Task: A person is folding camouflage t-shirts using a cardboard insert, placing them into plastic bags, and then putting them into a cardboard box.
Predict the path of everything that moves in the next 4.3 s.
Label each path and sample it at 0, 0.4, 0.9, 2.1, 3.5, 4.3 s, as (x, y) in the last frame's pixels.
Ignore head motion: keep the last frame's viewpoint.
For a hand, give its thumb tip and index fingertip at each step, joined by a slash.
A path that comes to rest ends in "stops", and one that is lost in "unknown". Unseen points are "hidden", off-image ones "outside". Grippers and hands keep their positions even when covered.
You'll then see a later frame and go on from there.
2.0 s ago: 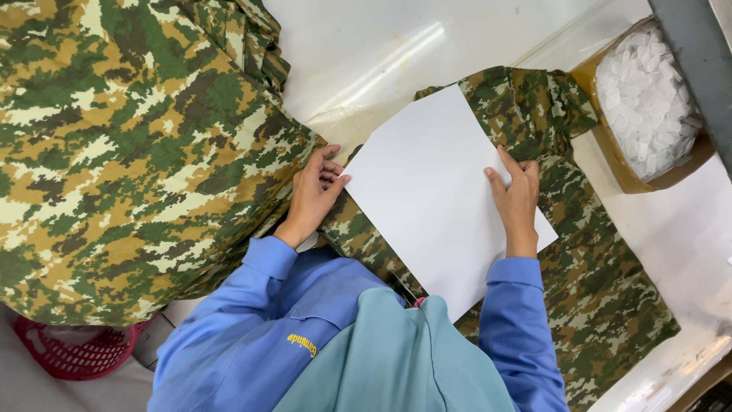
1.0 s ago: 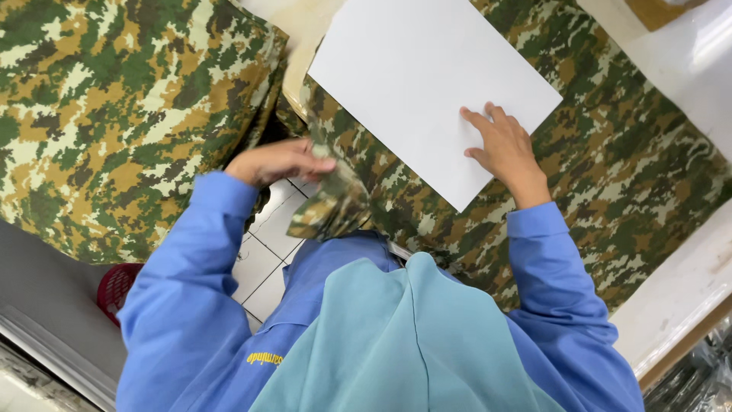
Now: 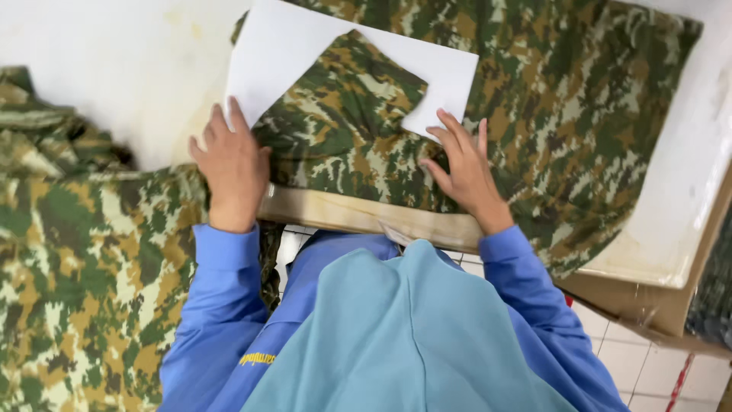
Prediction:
camouflage t-shirt: (469, 109) (462, 111) (454, 112) (463, 102) (496, 143) (474, 140)
left hand: (276, 160)/(243, 110) (417, 148)/(415, 134) (413, 137)/(411, 132) outside (353, 183)/(363, 170) (312, 111)/(304, 90)
right hand: (428, 167)/(433, 141) (590, 252)/(605, 249) (649, 201)/(651, 207) (695, 69)/(702, 69) (535, 155)/(529, 133) (347, 151)/(353, 149)

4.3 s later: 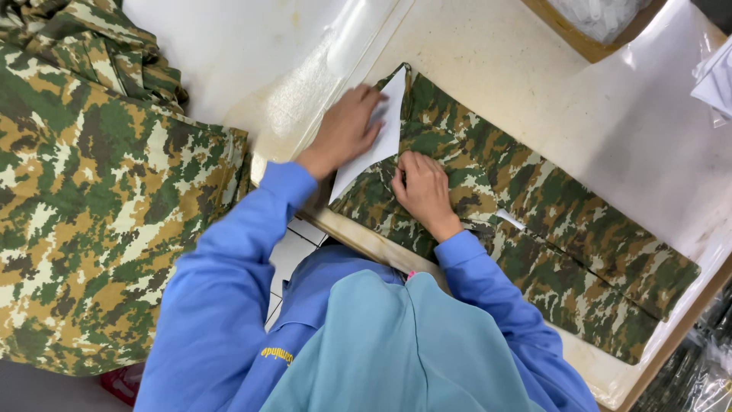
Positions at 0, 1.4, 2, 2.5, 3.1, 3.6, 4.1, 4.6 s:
camouflage t-shirt: (503, 212) (509, 223) (513, 214) (525, 210) (509, 184) (493, 193) (487, 197) (493, 218)
left hand: (386, 130)/(387, 110) (392, 157)/(393, 164) (396, 163)/(396, 160) (396, 162)/(396, 159) (397, 158)/(398, 158) (399, 161)/(398, 158) (396, 162)/(395, 157) (388, 166)/(392, 159)
right hand: (399, 176)/(406, 178) (404, 180)/(396, 172) (442, 203)/(430, 191) (480, 199)/(467, 196) outside (598, 1)/outside outside (418, 166)/(402, 162)

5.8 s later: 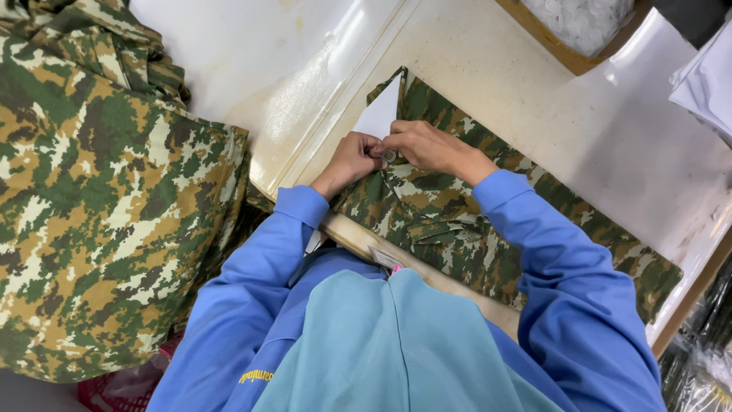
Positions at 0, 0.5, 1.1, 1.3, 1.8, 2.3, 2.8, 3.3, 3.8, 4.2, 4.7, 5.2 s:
camouflage t-shirt: (498, 217) (528, 223) (521, 211) (502, 213) (493, 210) (542, 233) (451, 172) (382, 144) (373, 130) (472, 45) (502, 174) (487, 187)
white cardboard insert: (379, 114) (379, 114) (379, 114) (379, 114) (379, 114) (379, 114) (379, 114) (307, 80) (314, 56) outside (444, 251) hidden
small clear plastic clip: (384, 154) (395, 148) (409, 141) (409, 141) (409, 141) (409, 141) hidden hidden hidden hidden hidden hidden
left hand: (384, 171)/(384, 165) (386, 165)/(396, 158) (482, 197)/(512, 177) (546, 273)/(579, 263) (562, 282)/(595, 274) (501, 223)/(503, 221) (400, 235)/(388, 180) (326, 154)/(324, 147) (299, 129)/(266, 104) (367, 11)/outside (387, 218)/(396, 220) (422, 288)/(448, 270)
right hand: (397, 151)/(385, 161) (398, 157)/(394, 161) (639, 292)/(666, 288) (610, 303)/(626, 319) (615, 302)/(618, 301) outside/(721, 335) (405, 119)/(420, 87) (379, 47)/(377, 42) (388, 20)/(395, 24) outside (527, 289)/(522, 288) (525, 200)/(529, 178)

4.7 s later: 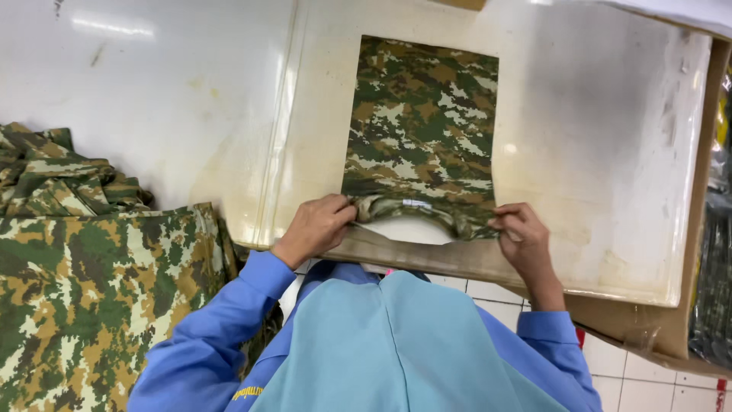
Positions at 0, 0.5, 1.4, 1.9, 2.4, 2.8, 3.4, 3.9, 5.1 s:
camouflage t-shirt: (423, 137) (418, 152) (414, 160) stops
clear plastic bag with yellow emblem: hidden hidden hidden outside outside (549, 161) (504, 158) (488, 196) (574, 3)
left hand: (343, 224)/(350, 222) (410, 270)/(424, 243) (414, 267)/(415, 259) (405, 265)/(411, 256) (381, 195)/(377, 163) (410, 206)/(405, 198) (481, 108)/(451, 107) (487, 150)/(463, 157) (364, 8)/outside
right hand: (501, 228)/(494, 230) (461, 149)/(457, 127) outside outside outside (526, 133)/(529, 116) (561, 123)/(592, 73) (519, 169)/(528, 141) outside

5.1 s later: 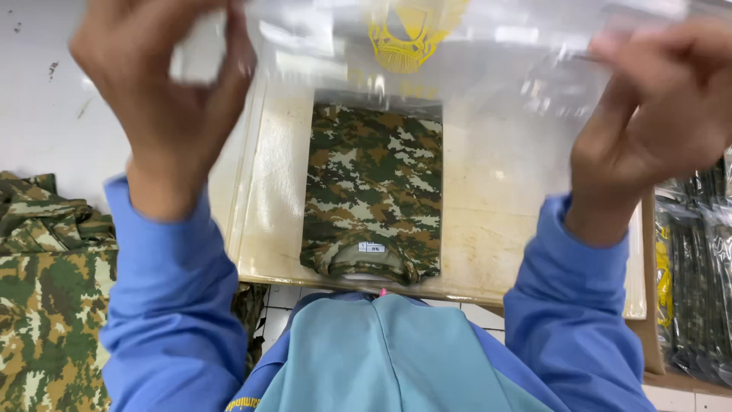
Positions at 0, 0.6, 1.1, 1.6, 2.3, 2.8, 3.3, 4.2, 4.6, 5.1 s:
camouflage t-shirt: (374, 189) (374, 189) (374, 189) (374, 189) (374, 189) (374, 189) (356, 184) (361, 182) (364, 186) (369, 192)
clear plastic bag with yellow emblem: (417, 46) (373, 118) (366, 102) (385, 50) (406, 37) (407, 43) (380, 48) (363, 58) (361, 78) (365, 97)
left hand: (249, 59)/(256, 42) (306, 206)/(300, 204) (318, 185)/(317, 165) (330, 103)/(334, 91) (353, 88)/(371, 55) (334, 85)/(356, 54) (309, 107)/(301, 115) (306, 118)/(304, 117) (298, 150)/(300, 133) (317, 150)/(309, 147)
right hand: (600, 64)/(581, 79) (423, 227)/(420, 220) (442, 170)/(449, 160) (454, 109)/(452, 108) (451, 127)/(454, 117) (439, 152)/(431, 144) (318, 109)/(313, 94) (310, 127)/(307, 127) (424, 146)/(415, 143) (429, 145)/(433, 145)

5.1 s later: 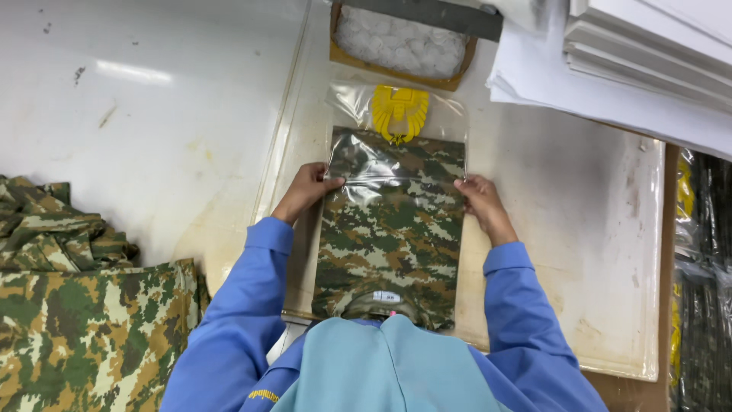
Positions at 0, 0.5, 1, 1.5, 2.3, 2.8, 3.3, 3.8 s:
camouflage t-shirt: (391, 227) (388, 237) (389, 242) (434, 319) (433, 263) (390, 210) (400, 233) outside
clear plastic bag with yellow emblem: (398, 132) (391, 184) (390, 241) (434, 308) (452, 198) (386, 230) (405, 249) outside
left hand: (347, 185)/(338, 179) (334, 267)/(329, 262) (335, 349)/(318, 309) (304, 380)/(306, 362) (119, 354)/(183, 344) (309, 336)/(322, 330) (347, 406)/outside (419, 309)/(429, 285)
right hand: (458, 187)/(460, 185) (452, 265)/(448, 259) (464, 347)/(471, 312) (600, 349)/(618, 335) outside/(676, 348) (433, 369)/(426, 366) (420, 341)/(435, 332) outside

